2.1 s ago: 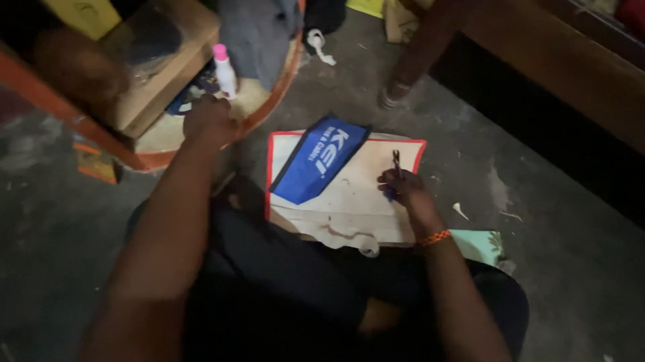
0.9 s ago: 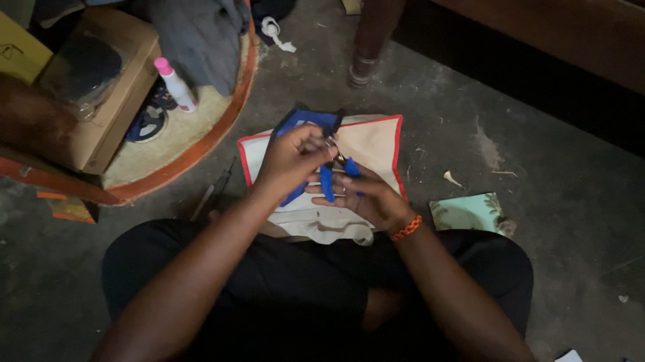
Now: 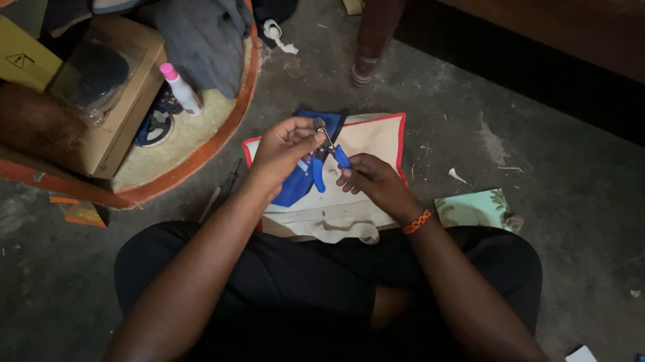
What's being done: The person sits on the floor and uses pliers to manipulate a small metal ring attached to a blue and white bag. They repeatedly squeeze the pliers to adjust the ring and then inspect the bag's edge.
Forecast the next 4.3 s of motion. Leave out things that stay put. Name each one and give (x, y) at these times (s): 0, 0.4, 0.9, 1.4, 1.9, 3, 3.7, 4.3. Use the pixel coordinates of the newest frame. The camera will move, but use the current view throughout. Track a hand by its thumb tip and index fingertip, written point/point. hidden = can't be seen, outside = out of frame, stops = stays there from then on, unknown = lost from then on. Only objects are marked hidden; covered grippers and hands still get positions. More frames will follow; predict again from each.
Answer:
blue-handled pliers: (326, 151) (358, 127) (335, 177) (338, 176) (344, 176) (365, 142) (348, 139) (364, 154)
left hand: (321, 137)/(322, 129) (289, 108)/(295, 99) (273, 110)/(272, 99) (328, 205)/(325, 180) (337, 190)/(331, 180) (346, 157)/(346, 145) (348, 156)/(351, 136) (361, 174)/(370, 161)
right hand: (345, 172)/(341, 171) (370, 157)/(362, 154) (440, 127)/(434, 124) (358, 207)/(350, 191) (351, 183)/(354, 188) (365, 157)/(368, 145) (364, 157)/(369, 148) (372, 158)/(383, 135)

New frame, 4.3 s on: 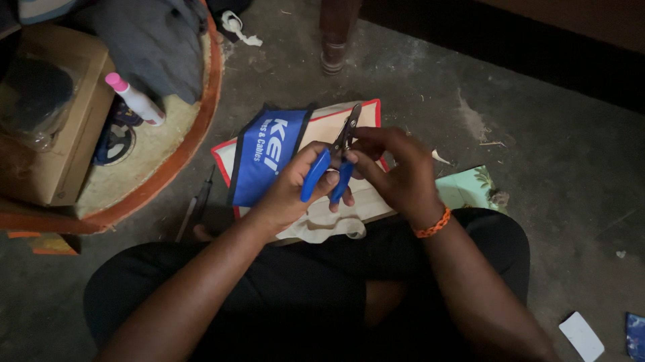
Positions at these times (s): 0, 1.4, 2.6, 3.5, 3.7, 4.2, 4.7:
blue-handled pliers: (340, 154) (353, 149) (337, 162) (332, 182) (319, 178) (334, 158) (338, 158)
left hand: (339, 175)/(348, 159) (331, 166)/(334, 138) (335, 187)/(303, 137) (321, 180)/(320, 169) (315, 176)/(311, 153) (331, 155)/(325, 150) (349, 182)/(337, 150)
right hand: (349, 157)/(358, 131) (367, 142)/(351, 145) (351, 152)/(334, 154) (326, 190)/(329, 179) (323, 191)/(326, 181) (345, 160)/(338, 161) (345, 149)/(346, 150)

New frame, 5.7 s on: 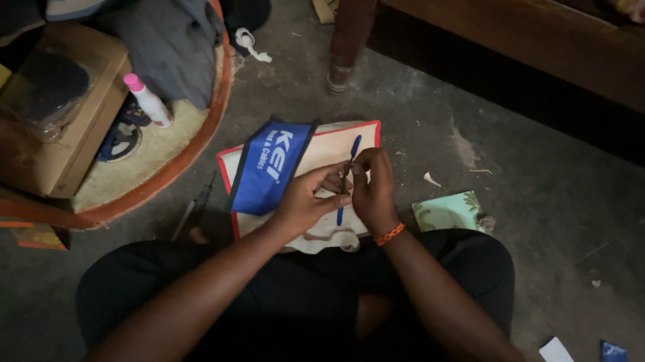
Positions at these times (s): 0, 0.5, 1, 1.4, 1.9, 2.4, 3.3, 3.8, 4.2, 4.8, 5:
blue-handled pliers: (346, 177) (342, 166) (332, 166) (329, 169) (327, 158) stops
left hand: (349, 201)/(349, 163) (338, 189)/(347, 158) (321, 188)/(336, 161) (322, 191)/(334, 155) (326, 175)/(319, 145) (322, 171)/(313, 155) stops
right hand: (357, 165)/(360, 164) (364, 156)/(369, 149) (366, 165)/(383, 131) (316, 235)/(354, 129) (326, 203)/(359, 135) (326, 193)/(354, 143) (326, 192)/(352, 147) (325, 193)/(357, 137) (319, 195)/(361, 127) (321, 196)/(358, 131) (321, 197)/(357, 133)

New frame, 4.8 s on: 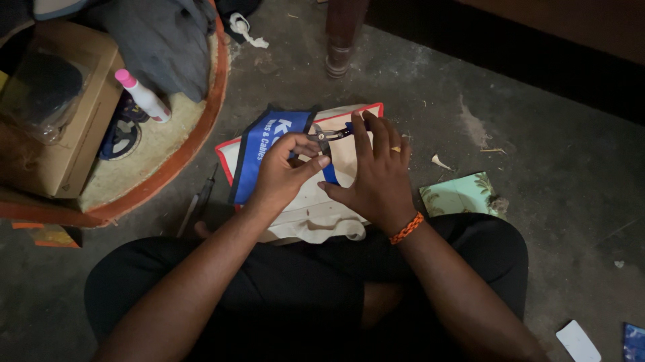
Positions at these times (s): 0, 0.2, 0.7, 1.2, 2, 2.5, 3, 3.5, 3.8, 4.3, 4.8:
right hand: (323, 187)/(359, 117) (324, 188)/(358, 120) (324, 187)/(358, 118) (325, 188)/(358, 120) (327, 185)/(354, 122) (326, 180)/(351, 124) (328, 182)/(350, 129) (329, 178)/(346, 133) (329, 177)/(347, 134) (330, 177)/(344, 138) (324, 183)/(341, 140)

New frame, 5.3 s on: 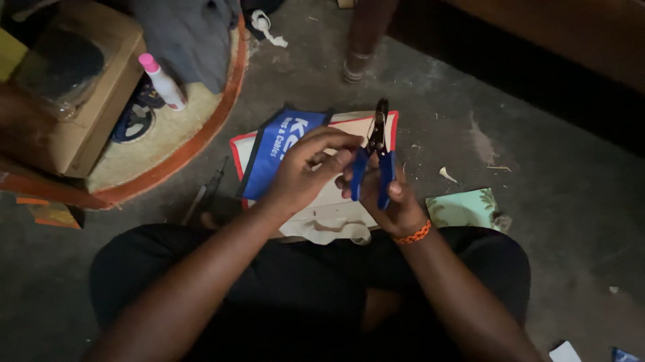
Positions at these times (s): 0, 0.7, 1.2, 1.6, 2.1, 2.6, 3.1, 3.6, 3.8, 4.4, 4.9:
blue-handled pliers: (375, 149) (372, 157) (372, 158) (373, 158) (371, 158) (369, 159) (358, 164) (350, 165) stops
left hand: (348, 155)/(356, 142) (351, 168)/(360, 146) (349, 174)/(361, 148) (350, 178)/(361, 148) (349, 175)/(360, 149) (349, 175)/(358, 151) (347, 168)/(348, 157) (344, 168)/(339, 166) (345, 165)/(341, 159) stops
right hand: (394, 187)/(356, 154) (379, 175)/(345, 160) (350, 180)/(344, 168) (348, 180)/(347, 174) (343, 187)/(344, 173) (344, 189)/(342, 171) (343, 195)/(323, 166) (336, 204)/(320, 184) (339, 205)/(324, 175) (336, 202)/(317, 173) (332, 200)/(320, 183)

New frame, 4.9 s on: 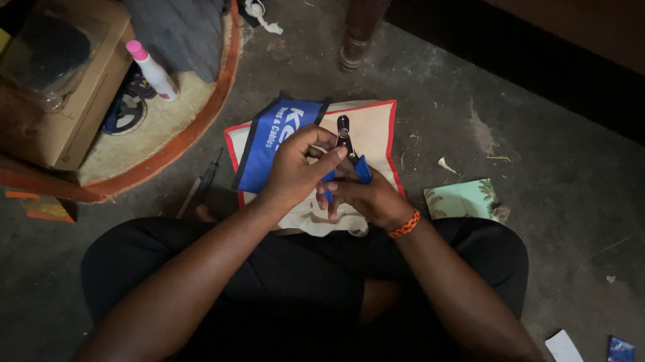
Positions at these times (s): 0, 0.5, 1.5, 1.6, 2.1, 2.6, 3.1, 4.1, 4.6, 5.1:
left hand: (344, 152)/(340, 146) (343, 153)/(340, 149) (342, 148)/(338, 145) (342, 152)/(337, 148) (343, 149)/(336, 145) (341, 154)/(339, 142) (284, 111)/(287, 87) (331, 171)/(331, 139) (339, 171)/(340, 136) (298, 113)/(307, 103)
right hand: (329, 188)/(317, 170) (329, 188)/(315, 165) (327, 184)/(313, 161) (323, 183)/(309, 158) (363, 148)/(320, 156) (351, 162)/(328, 154) (342, 194)/(318, 143) (348, 183)/(329, 172) (340, 178)/(329, 177) (341, 177)/(317, 176)

